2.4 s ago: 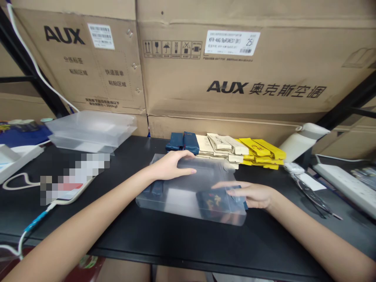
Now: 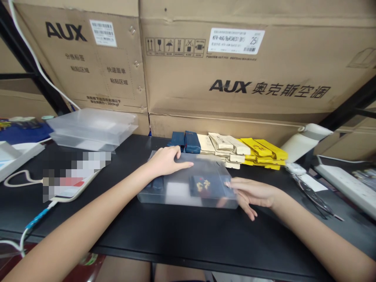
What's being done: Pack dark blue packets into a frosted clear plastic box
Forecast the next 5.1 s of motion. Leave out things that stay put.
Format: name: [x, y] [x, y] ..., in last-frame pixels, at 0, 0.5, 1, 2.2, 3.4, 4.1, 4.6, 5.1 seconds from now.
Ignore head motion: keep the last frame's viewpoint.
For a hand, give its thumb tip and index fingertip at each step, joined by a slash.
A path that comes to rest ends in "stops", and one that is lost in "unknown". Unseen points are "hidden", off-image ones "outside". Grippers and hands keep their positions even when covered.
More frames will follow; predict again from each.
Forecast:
frosted clear plastic box: [189, 181] [187, 180] [188, 183] [200, 200] [217, 204] [221, 206] [224, 205] [226, 205]
dark blue packet: [208, 186] [211, 186] [211, 194] [201, 199] [202, 199] [202, 197] [199, 195] [201, 193]
left hand: [194, 165]/[177, 160] [192, 164]/[176, 160] [193, 165]/[177, 161] [197, 173]/[192, 168] [199, 174]/[196, 165] [204, 175]/[199, 168] [192, 152]/[192, 150] [196, 170]/[198, 162]
right hand: [224, 183]/[221, 200] [227, 183]/[223, 191] [224, 188]/[223, 199] [217, 193]/[202, 185] [208, 197]/[207, 193] [208, 185]/[207, 187] [209, 187]/[205, 181] [209, 191]/[206, 179]

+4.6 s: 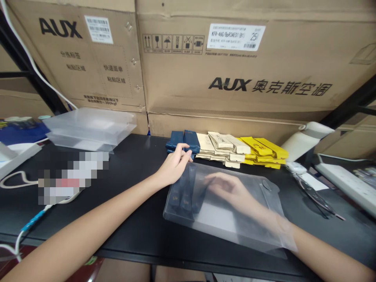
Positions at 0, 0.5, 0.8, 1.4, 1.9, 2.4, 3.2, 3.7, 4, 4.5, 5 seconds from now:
frosted clear plastic box: [223, 205] [225, 204] [228, 208] [230, 212] [231, 215] [234, 220] [232, 221] [219, 209] [199, 197] [198, 194] [200, 197]
dark blue packet: [199, 194] [200, 193] [202, 197] [201, 202] [199, 203] [202, 208] [204, 212] [193, 203] [173, 186] stops
left hand: [191, 151]/[191, 149] [195, 169]/[197, 161] [189, 180]/[198, 167] [192, 179]/[199, 170] [194, 179]/[200, 170] [202, 182]/[201, 173] [206, 182]/[200, 174] [197, 175]/[193, 168] [182, 166]/[182, 158] [180, 158]/[177, 150] [175, 143]/[175, 139]
right hand: [209, 187]/[204, 180] [208, 190]/[206, 178] [209, 189]/[205, 180] [207, 193]/[203, 181] [204, 208]/[197, 180] [207, 214]/[199, 178] [207, 218]/[202, 207] [209, 225]/[195, 195] [212, 203]/[202, 195] [238, 199]/[224, 196] [272, 200]/[236, 198]

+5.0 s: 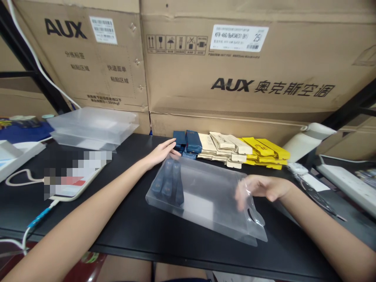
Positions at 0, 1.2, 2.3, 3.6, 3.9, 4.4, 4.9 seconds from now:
frosted clear plastic box: [202, 197] [200, 196] [200, 195] [199, 195] [200, 195] [199, 190] [201, 193]
dark blue packet: [179, 137] [179, 137] [176, 139] [178, 139] [177, 135] [170, 132] [198, 135]
left hand: [178, 143]/[177, 139] [173, 145]/[175, 140] [170, 143]/[170, 142] [171, 144]/[175, 140] [173, 143]/[173, 137] [165, 137]/[164, 133] [184, 140]/[181, 136]
right hand: [275, 200]/[238, 198] [262, 200]/[239, 200] [260, 199]/[238, 199] [257, 198]/[237, 198] [257, 199]/[236, 198] [236, 184]/[248, 193] [241, 166]/[264, 182]

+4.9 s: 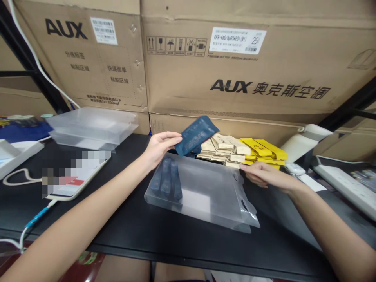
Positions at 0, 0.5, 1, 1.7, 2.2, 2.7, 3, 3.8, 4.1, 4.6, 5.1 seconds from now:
dark blue packet: [197, 135] [213, 177] [218, 175] [217, 169] [216, 171] [217, 169] [217, 170] [242, 170] [248, 179] [246, 187] [243, 193]
left hand: [183, 140]/[180, 136] [205, 174]/[199, 171] [204, 176]/[197, 169] [204, 174]/[199, 167] [202, 175]/[199, 168] [203, 175]/[201, 167] [202, 174]/[201, 167] [200, 167]/[201, 161] [198, 171]/[197, 159] stops
right hand: [239, 166]/[261, 183] [227, 177]/[222, 167] [233, 167]/[234, 159] [233, 167]/[237, 160] [232, 168]/[240, 163] [231, 171]/[233, 162] [231, 171]/[234, 162] [245, 151]/[243, 155] [241, 157]/[242, 161] [237, 166]/[238, 169] [252, 191]/[234, 171]

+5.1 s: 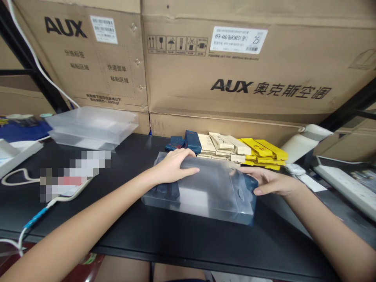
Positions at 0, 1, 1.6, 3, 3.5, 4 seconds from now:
dark blue packet: [244, 193] [234, 194] [228, 193] [224, 193] stops
right hand: [253, 192]/[235, 171] [244, 189]/[225, 175] [237, 187]/[221, 178] [235, 184]/[228, 179] [229, 187]/[216, 167] [226, 178]/[213, 167]

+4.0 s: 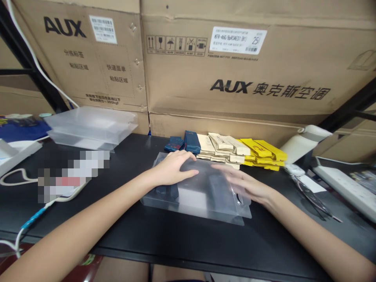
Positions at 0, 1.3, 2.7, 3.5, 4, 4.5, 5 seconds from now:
frosted clear plastic box: [194, 190] [197, 193] [202, 198] [203, 197] [204, 198] [207, 202] [217, 209]
dark blue packet: [222, 193] [221, 196] [213, 196] [214, 195] [214, 197] [210, 198] [209, 201]
left hand: [198, 172]/[196, 163] [196, 169]/[200, 163] [199, 174]/[203, 169] [194, 166]/[195, 164] [193, 170]/[196, 164] [187, 171]/[199, 167] [189, 177]/[202, 182]
right hand: [225, 179]/[212, 167] [221, 180]/[210, 169] [214, 193]/[207, 174] [216, 193]/[210, 176] [217, 192]/[211, 177] [219, 197]/[209, 175] [219, 201]/[209, 177]

